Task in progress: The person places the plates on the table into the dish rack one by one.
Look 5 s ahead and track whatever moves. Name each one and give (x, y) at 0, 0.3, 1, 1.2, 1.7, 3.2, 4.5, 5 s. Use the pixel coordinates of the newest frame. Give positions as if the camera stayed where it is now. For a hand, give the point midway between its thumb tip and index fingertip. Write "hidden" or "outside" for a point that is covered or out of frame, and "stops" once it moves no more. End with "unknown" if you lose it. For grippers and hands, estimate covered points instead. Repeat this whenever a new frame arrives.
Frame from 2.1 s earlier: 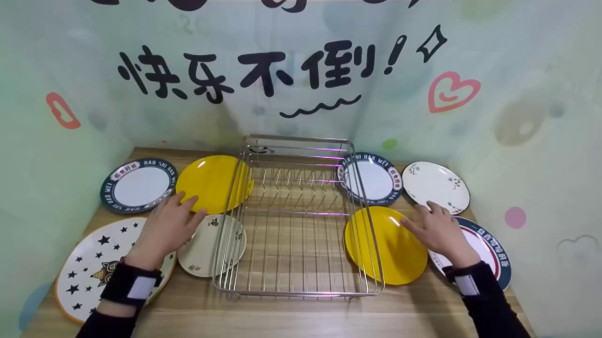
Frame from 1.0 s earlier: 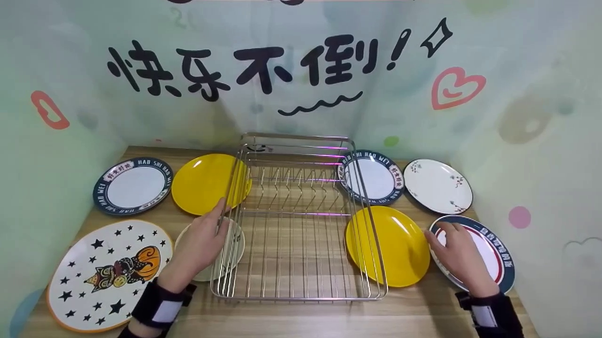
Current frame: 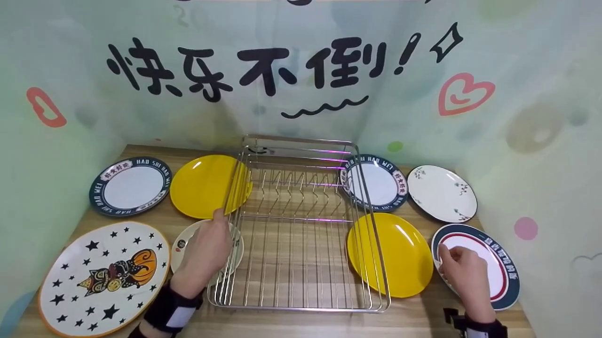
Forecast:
right hand: (439, 246) (436, 259) (422, 265) (418, 265) (413, 259) (422, 255) (428, 246) (431, 242)

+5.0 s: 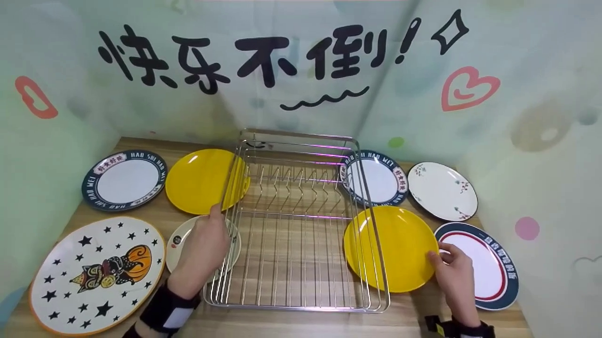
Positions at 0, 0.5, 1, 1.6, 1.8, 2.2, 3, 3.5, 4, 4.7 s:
yellow plate: (391, 249) (397, 245) (410, 238) (432, 225) (439, 214) (440, 190) (404, 169) (384, 165) (378, 167) (377, 164)
right hand: (431, 241) (438, 233) (449, 223) (474, 206) (484, 192) (489, 161) (442, 131) (418, 122) (406, 127) (405, 125)

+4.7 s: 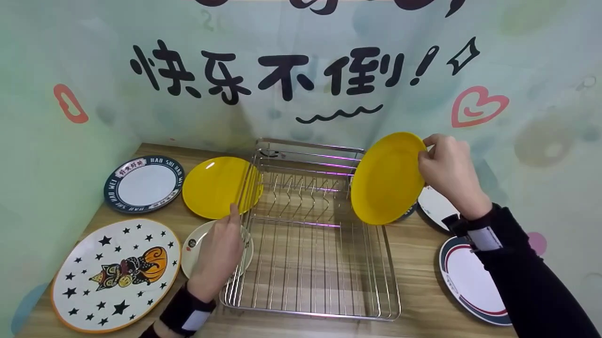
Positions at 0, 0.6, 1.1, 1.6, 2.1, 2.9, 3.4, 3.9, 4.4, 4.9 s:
yellow plate: (389, 178) (382, 184) (373, 190) (368, 194) (366, 196) (363, 192) stops
right hand: (418, 141) (408, 149) (396, 156) (387, 162) (386, 164) (380, 159) (378, 157) (399, 181) (382, 225) (379, 230)

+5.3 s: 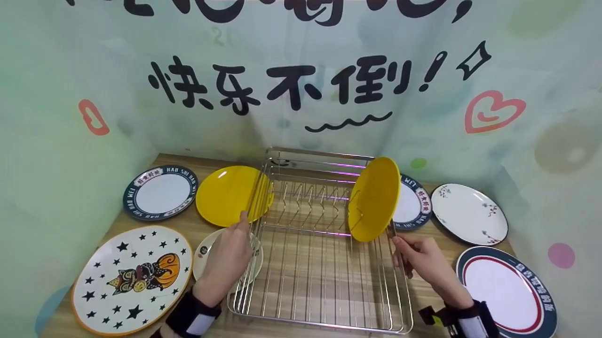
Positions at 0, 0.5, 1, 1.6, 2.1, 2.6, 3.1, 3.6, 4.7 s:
left hand: (241, 216) (243, 213) (230, 213) (211, 225) (211, 232) (207, 232) stops

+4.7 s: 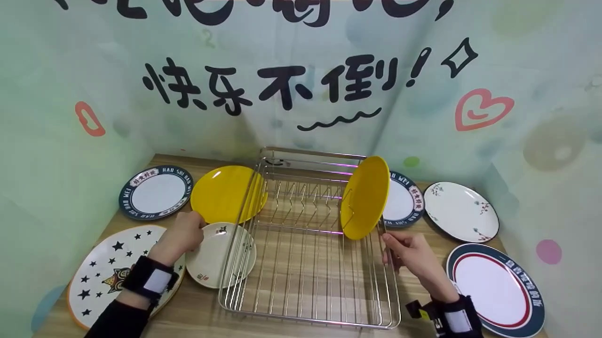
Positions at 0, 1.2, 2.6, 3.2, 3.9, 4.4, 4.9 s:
small cream plate with red and black motifs: (220, 255) (208, 237) (258, 176) (266, 183) (288, 207) (296, 214) (305, 224)
left hand: (198, 230) (181, 216) (219, 164) (227, 170) (253, 185) (262, 190) (272, 197)
right hand: (380, 235) (379, 235) (401, 217) (389, 197) (333, 211) (324, 212) (329, 214)

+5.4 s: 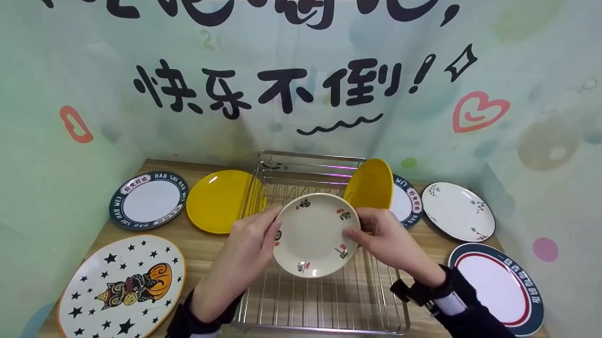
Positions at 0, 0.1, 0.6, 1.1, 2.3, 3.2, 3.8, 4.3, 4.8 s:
small cream plate with red and black motifs: (315, 235) (316, 235) (316, 235) (325, 225) (363, 187) (357, 196) (348, 206) stops
left hand: (283, 211) (283, 210) (282, 211) (247, 209) (236, 221) stops
right hand: (339, 222) (339, 223) (340, 222) (348, 212) (389, 175) (364, 174) (350, 183) (343, 186) (342, 187)

